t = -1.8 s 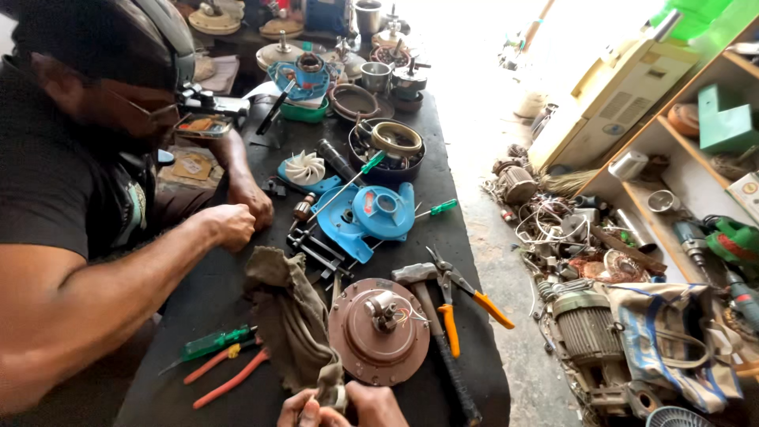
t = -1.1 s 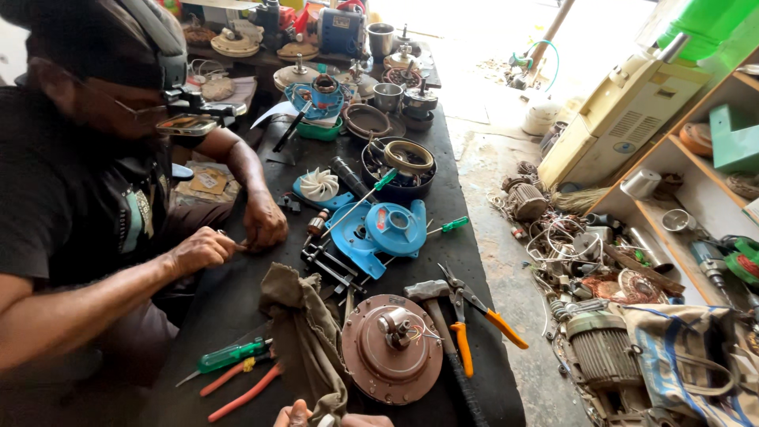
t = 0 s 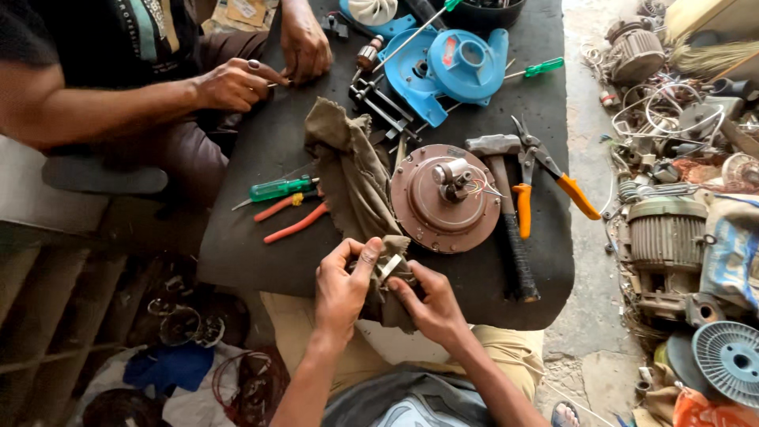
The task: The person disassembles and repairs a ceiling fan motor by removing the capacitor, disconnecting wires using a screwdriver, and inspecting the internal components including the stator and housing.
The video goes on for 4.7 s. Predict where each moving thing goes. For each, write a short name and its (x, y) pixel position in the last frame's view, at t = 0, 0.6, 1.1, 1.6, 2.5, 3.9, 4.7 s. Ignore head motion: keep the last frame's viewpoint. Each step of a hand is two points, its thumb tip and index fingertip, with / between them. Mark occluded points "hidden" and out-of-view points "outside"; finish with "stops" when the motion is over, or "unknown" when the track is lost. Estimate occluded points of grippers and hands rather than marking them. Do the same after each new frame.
olive-brown cloth rag: (359, 196) (360, 204) (356, 200) (377, 202) (362, 186) (355, 167) (355, 167)
white terminal connector block: (389, 268) (324, 247) (243, 272) (233, 286) hidden (309, 283) (443, 286)
yellow-handled screwdriver: hidden hidden hidden (291, 148) (291, 148) (287, 149) (548, 301)
left hand: (374, 242)/(374, 260) (295, 240)/(304, 247) (195, 267)/(215, 261) (190, 285)/(201, 276) (360, 280)/(363, 261) (298, 297)/(305, 273) (451, 295)/(457, 273)
right hand: (391, 282)/(393, 276) (406, 273)/(411, 257) (421, 256)/(434, 250) (437, 245)/(444, 248) (372, 281)/(373, 248) (300, 150)/(282, 135) (559, 310)/(579, 297)

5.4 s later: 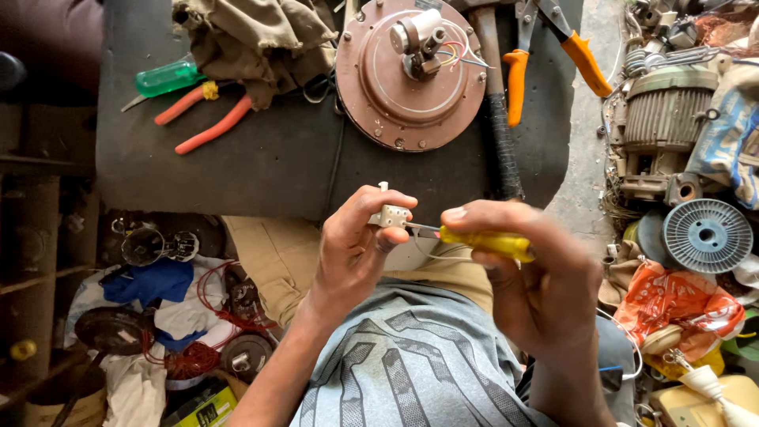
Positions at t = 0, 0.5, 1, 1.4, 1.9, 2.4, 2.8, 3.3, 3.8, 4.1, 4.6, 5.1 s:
white terminal connector block: (393, 216) (390, 227) (390, 233) (387, 236) (385, 237) (390, 236) (388, 227) hidden hidden hidden hidden hidden
yellow-handled screwdriver: (474, 240) (449, 252) (455, 254) (453, 257) (453, 255) (458, 241) (454, 216) (455, 225) (464, 225) (464, 222) (457, 235) (465, 244)
left hand: (409, 231)/(410, 201) (397, 253)/(412, 217) (392, 263)/(412, 224) (388, 265)/(409, 226) (386, 267)/(410, 226) (392, 261)/(412, 228) (386, 208)/(377, 232) (403, 213)/(395, 220) (406, 219)/(400, 224) (404, 219)/(406, 219) (394, 227)/(409, 223) (403, 234)/(410, 231)
right hand: (483, 249)/(513, 203) (465, 275)/(486, 241) (494, 273)/(493, 248) (503, 280)/(495, 243) (503, 288)/(501, 240) (492, 258)/(510, 227) (476, 216)/(468, 193) (450, 233)/(454, 214) (458, 235)/(458, 212) (455, 236)/(459, 213) (455, 240)/(458, 219) (453, 256)/(459, 234)

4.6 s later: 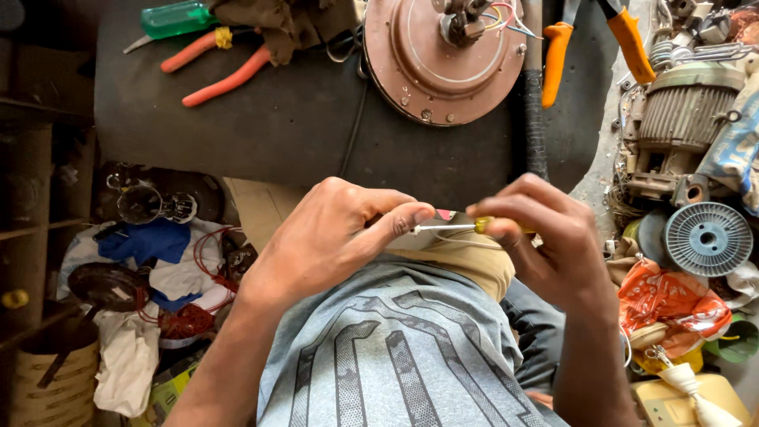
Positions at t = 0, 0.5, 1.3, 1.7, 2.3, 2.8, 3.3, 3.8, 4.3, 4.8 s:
white terminal connector block: hidden hidden hidden hidden (410, 245) (424, 247) (423, 245) (416, 170) (417, 129) (418, 136)
yellow-handled screwdriver: (482, 225) (487, 235) (486, 236) (485, 238) (494, 233) (510, 234) (537, 260) (497, 163) (499, 129) (501, 131)
left hand: (417, 210)/(431, 207) (425, 218)/(430, 216) (427, 222)/(429, 219) (432, 227)/(428, 224) (430, 281)/(433, 234) (442, 276)/(449, 232) (430, 272)/(460, 228) (437, 193)/(428, 169) (435, 154)/(427, 121) (434, 162)/(425, 124)
right hand: (476, 231)/(482, 209) (470, 247)/(477, 225) (472, 245)/(480, 235) (473, 246)/(486, 237) (484, 245)/(495, 214) (497, 246)/(511, 214) (498, 267)/(500, 237) (490, 162)/(491, 151) (488, 137)/(492, 115) (486, 138)/(495, 115)

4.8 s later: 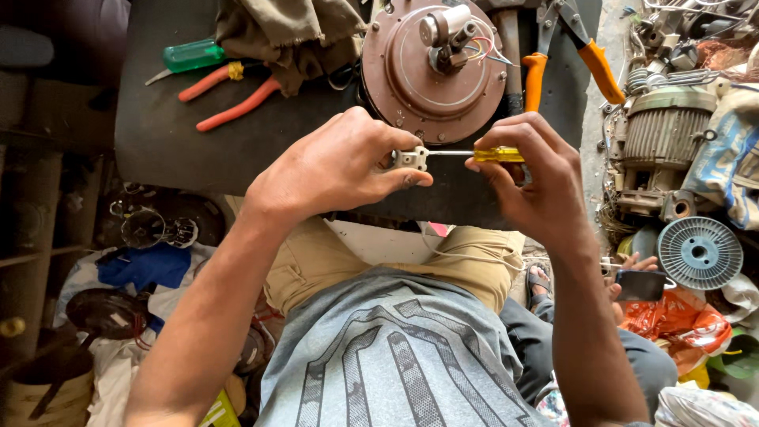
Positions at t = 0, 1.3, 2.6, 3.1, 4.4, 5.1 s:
white terminal connector block: (412, 159) (406, 173) (397, 193) (397, 169) (402, 187) (409, 186)
yellow-handled screwdriver: (486, 154) (488, 175) (471, 199) (477, 207) (480, 203) (477, 200)
left hand: (426, 182)/(418, 148) (424, 199)/(416, 162) (415, 214)/(419, 180) (413, 190)/(401, 133) (403, 200)/(418, 165) (404, 202)/(416, 165)
right hand: (473, 160)/(480, 140) (466, 183)/(475, 166) (471, 196)/(466, 190) (458, 212)/(476, 189) (479, 207)/(479, 188) (468, 204)/(470, 185)

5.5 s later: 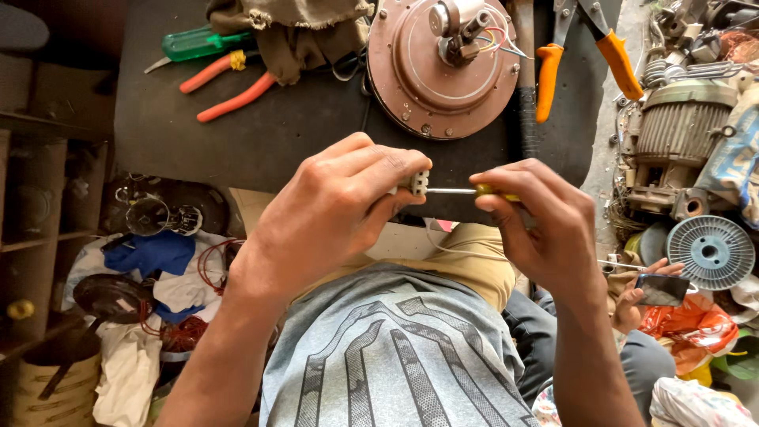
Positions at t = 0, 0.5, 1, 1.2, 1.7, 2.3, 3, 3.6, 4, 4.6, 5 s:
white terminal connector block: (417, 183) (420, 185) (422, 189) (422, 188) (428, 195) (439, 202) (446, 208) (448, 207) (447, 205) (452, 205) (455, 205)
yellow-handled screwdriver: (486, 192) (492, 199) (497, 200) (491, 199) (500, 205) (508, 218) (519, 220) (518, 212) (511, 211) (521, 216) (527, 210)
left hand: (407, 197)/(421, 160) (405, 202)/(423, 163) (409, 207)/(424, 167) (408, 207)/(427, 168) (410, 207)/(431, 169) (427, 220)/(441, 184) (444, 228)/(452, 192) (443, 224)/(453, 188) stops
right hand: (477, 193)/(480, 175) (474, 203)/(489, 178) (477, 208)/(492, 178) (480, 203)/(488, 179) (482, 207)/(497, 186) (487, 227)/(505, 200) (499, 230)/(508, 205) (498, 222)/(511, 193) (498, 218)/(505, 195) (506, 218)/(522, 197) (501, 214)/(528, 193)

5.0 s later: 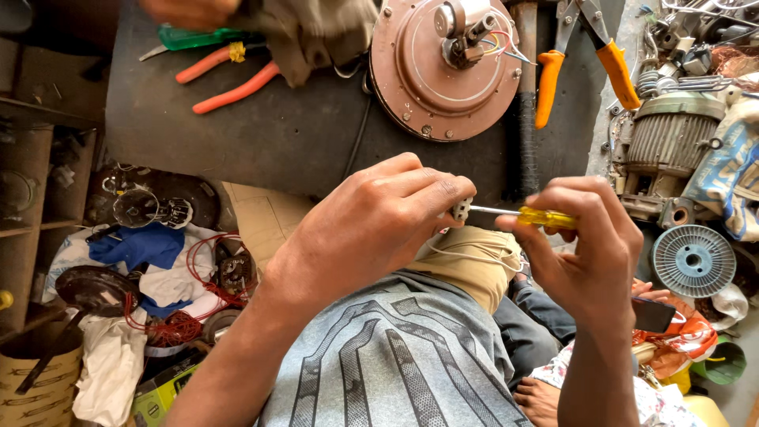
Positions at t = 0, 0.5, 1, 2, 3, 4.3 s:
white terminal connector block: (461, 209) (460, 209) (460, 218) (443, 236) (437, 224) (439, 225)
yellow-handled screwdriver: (531, 216) (531, 221) (522, 228) (543, 251) (541, 226) (514, 222)
left hand: (448, 227)/(465, 190) (448, 225)/(464, 190) (449, 233)/(465, 201) (439, 247)/(458, 212) (445, 246)/(456, 206) (439, 246)/(449, 209)
right hand: (505, 219)/(533, 199) (505, 222)/(538, 207) (517, 225)/(520, 213) (515, 247)/(531, 236) (517, 243)/(541, 204) (502, 225)/(513, 205)

